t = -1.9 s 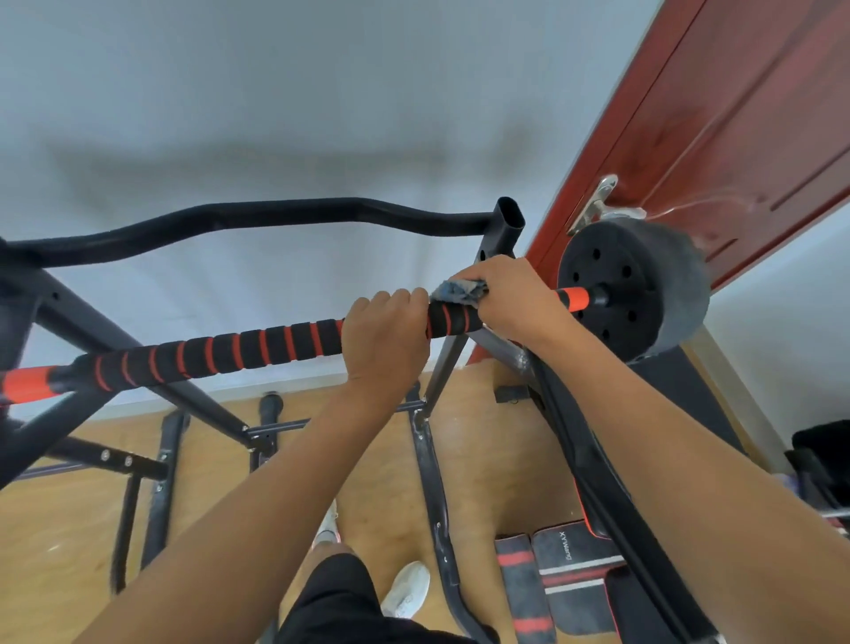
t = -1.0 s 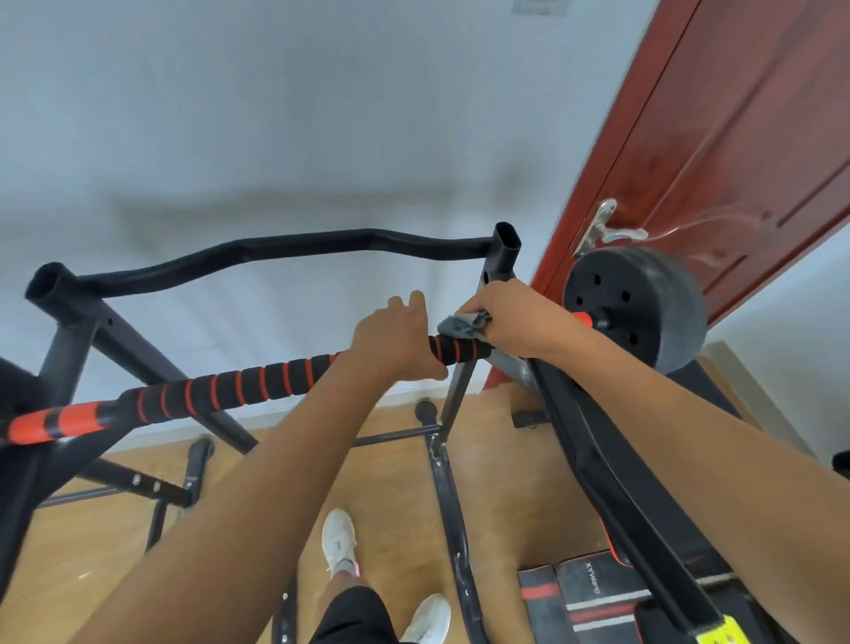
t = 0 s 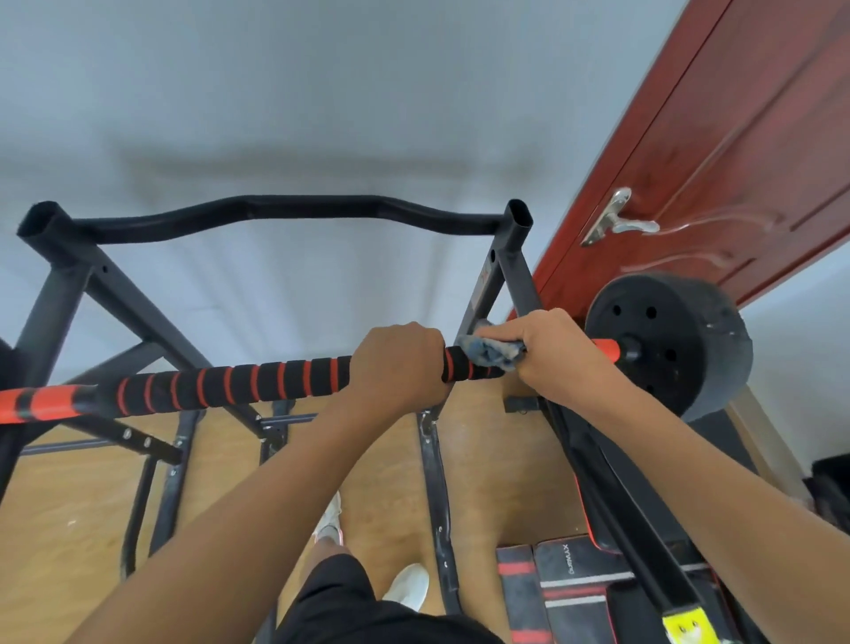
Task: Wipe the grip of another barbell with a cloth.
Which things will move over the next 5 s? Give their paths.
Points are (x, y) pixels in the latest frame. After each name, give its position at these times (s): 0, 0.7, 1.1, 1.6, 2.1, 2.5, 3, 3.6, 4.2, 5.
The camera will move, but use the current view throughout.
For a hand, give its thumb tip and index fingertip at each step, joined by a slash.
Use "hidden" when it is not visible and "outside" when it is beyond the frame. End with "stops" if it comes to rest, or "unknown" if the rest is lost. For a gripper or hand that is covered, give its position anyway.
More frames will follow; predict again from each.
blue-gray striped cloth: (491, 351) (503, 330) (485, 365) (491, 343) (510, 397) (488, 354) (577, 367) (586, 340) (571, 358) (600, 377)
barbell with black and red foam grip: (312, 377) (314, 389) (312, 388) (307, 388) (312, 382) (307, 383) (306, 381) (321, 391) (338, 403) (352, 434)
left hand: (438, 367)/(422, 364) (452, 385)/(431, 354) (448, 400)/(430, 396) (472, 381)/(440, 372) (475, 379)/(441, 367) (469, 380)/(439, 368) (462, 379)/(442, 362) (456, 392)/(432, 383) (530, 388)/(521, 368) (479, 440)/(512, 396)
right hand: (508, 346)/(470, 336) (532, 329)/(510, 340) (515, 383)/(480, 363) (489, 349)/(484, 356) (523, 407)/(500, 379) (498, 366)/(485, 350) (584, 377)/(567, 353) (593, 359)/(578, 354) (596, 396)/(573, 357) (619, 416)/(598, 374)

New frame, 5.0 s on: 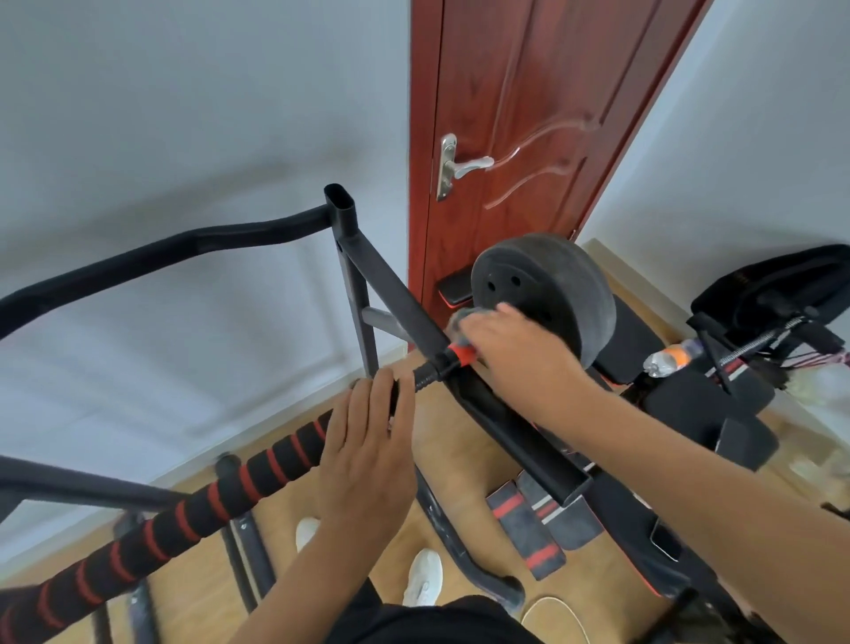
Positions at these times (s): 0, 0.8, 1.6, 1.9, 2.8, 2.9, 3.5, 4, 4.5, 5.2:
blue-gray striped cloth: (462, 323) (438, 386) (75, 588) outside (310, 426) (281, 434) outside (277, 404) outside (189, 473)
barbell with black and red foam grip: (239, 489) (207, 562) (189, 570) (190, 570) (112, 583) (115, 570) (137, 552) (127, 530) (123, 528) (111, 530)
left hand: (377, 430)/(390, 375) (232, 576)/(228, 517) outside outside outside outside outside outside outside outside
right hand: (489, 349)/(460, 320) (465, 391)/(434, 375) outside outside (321, 426)/(306, 412) (294, 432)/(274, 439) outside (298, 402)/(277, 412) outside (127, 490)/(119, 485)

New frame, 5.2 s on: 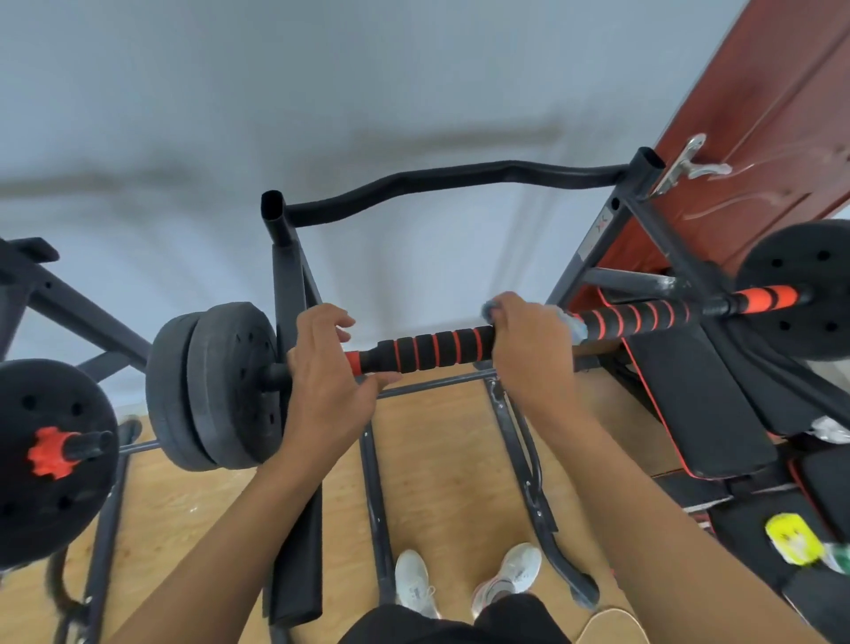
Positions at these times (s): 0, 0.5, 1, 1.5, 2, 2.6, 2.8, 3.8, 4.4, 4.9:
blue-gray striped cloth: (558, 323) (485, 293) (577, 285) (506, 248) (556, 268) (658, 241) (662, 260) (646, 240) (336, 259) (466, 342)
barbell with black and red foam grip: (537, 333) (534, 329) (526, 316) (523, 299) (515, 300) (504, 300) (507, 300) (503, 294) (521, 285) (513, 285)
left hand: (398, 372)/(353, 322) (397, 370)/(377, 323) (406, 332)/(400, 308) (389, 321)/(365, 302) (386, 327)/(365, 309) (384, 329)/(364, 305) (382, 326)/(364, 306) (376, 321)/(366, 303) (352, 315)/(321, 251) (449, 347)/(458, 326)
right hand: (508, 321)/(494, 318) (527, 262)/(504, 262) (562, 282)/(543, 287) (552, 230)/(532, 227) (523, 261)/(507, 273) (705, 206)/(675, 209) (651, 250)/(635, 260) (695, 210)/(664, 219) (345, 258)/(328, 270) (492, 302)/(471, 311)

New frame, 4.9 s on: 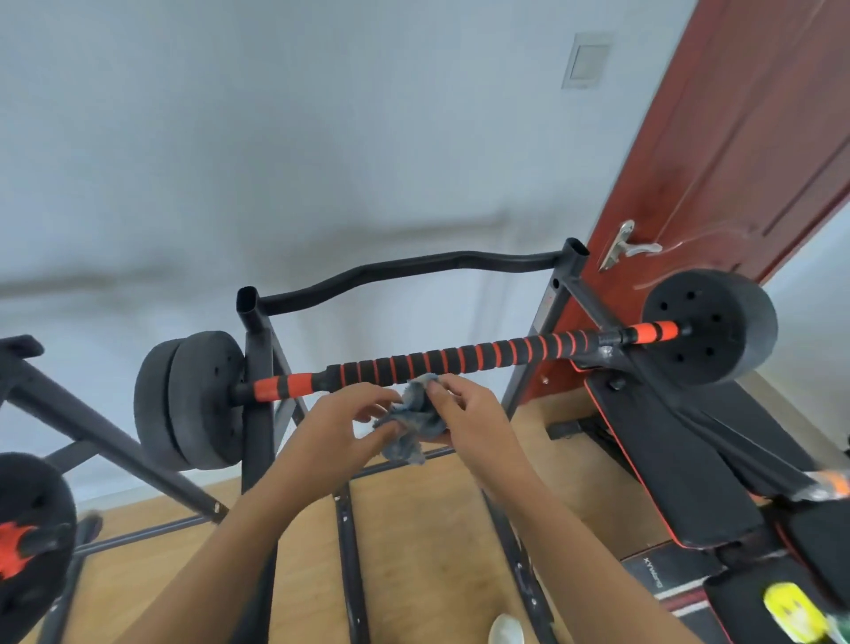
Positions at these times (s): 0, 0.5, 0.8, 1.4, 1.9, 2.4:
blue-gray striped cloth: (412, 417) (472, 405) (491, 406) (470, 344) (471, 363) (463, 364)
left hand: (397, 422)/(404, 402) (449, 374)/(459, 378) (446, 371)/(454, 381) (428, 327)/(424, 320) (450, 375)/(448, 345) (436, 368)/(415, 355)
right hand: (432, 380)/(415, 388) (481, 370)/(483, 363) (520, 377)/(525, 374) (503, 306)/(508, 316) (494, 357)/(484, 340) (507, 363)/(499, 337)

